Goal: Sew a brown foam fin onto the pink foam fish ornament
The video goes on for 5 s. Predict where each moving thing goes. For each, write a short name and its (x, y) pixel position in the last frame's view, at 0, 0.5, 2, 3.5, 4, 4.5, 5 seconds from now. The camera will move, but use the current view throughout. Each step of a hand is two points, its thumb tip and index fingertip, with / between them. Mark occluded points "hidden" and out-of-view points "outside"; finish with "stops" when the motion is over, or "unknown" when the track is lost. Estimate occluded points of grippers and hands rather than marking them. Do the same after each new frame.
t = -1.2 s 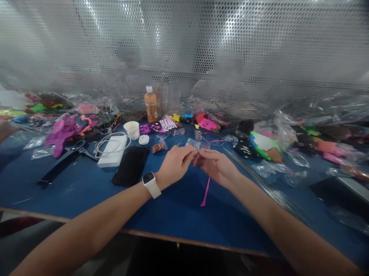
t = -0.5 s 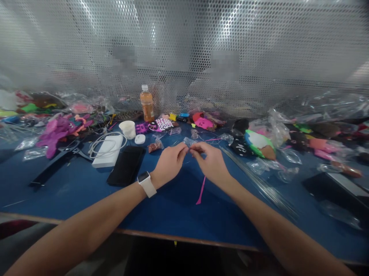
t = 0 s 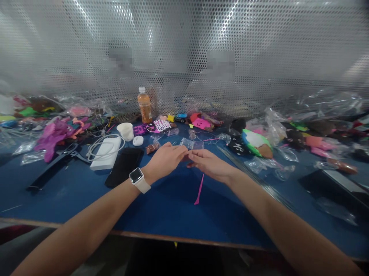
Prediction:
small loop of clear thread: (188, 156) (187, 152) (192, 162) (182, 164) (186, 158) (189, 158) (185, 155)
left hand: (185, 152)/(184, 157) (184, 150)/(183, 155) (190, 159)/(190, 164) (189, 152)/(187, 161) (187, 153)/(183, 161) (184, 149)/(187, 157) (182, 146)/(184, 151)
right hand: (187, 154)/(183, 159) (189, 154)/(188, 153) (194, 162)/(190, 165) (190, 154)/(187, 158) (224, 153)/(226, 152) (231, 153)/(228, 152) (219, 131)/(220, 126)

